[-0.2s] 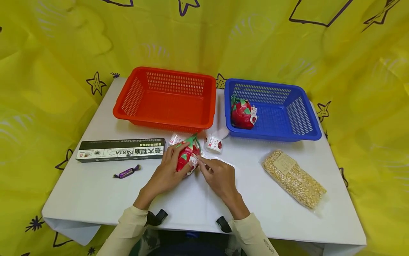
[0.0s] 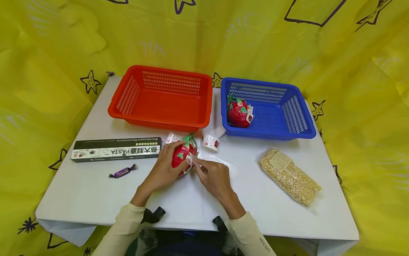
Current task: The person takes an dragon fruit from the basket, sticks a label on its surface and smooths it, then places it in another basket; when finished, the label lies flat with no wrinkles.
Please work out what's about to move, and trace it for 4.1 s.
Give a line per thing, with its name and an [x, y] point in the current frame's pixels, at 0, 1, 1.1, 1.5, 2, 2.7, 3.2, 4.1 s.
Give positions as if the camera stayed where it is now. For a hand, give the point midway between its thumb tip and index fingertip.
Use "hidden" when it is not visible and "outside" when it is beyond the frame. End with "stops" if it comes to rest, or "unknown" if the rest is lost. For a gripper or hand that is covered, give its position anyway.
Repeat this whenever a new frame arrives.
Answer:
red dragon fruit with white label: [183, 156] [199, 158] [202, 157] [209, 155] [222, 151] [264, 116] [268, 108] [268, 118]
left hand: [190, 152] [203, 148] [204, 146] [211, 143] [213, 134] [230, 114] stops
right hand: [196, 162] [200, 155] [203, 154] [210, 150] [224, 146] [266, 107] [266, 101] [264, 111]

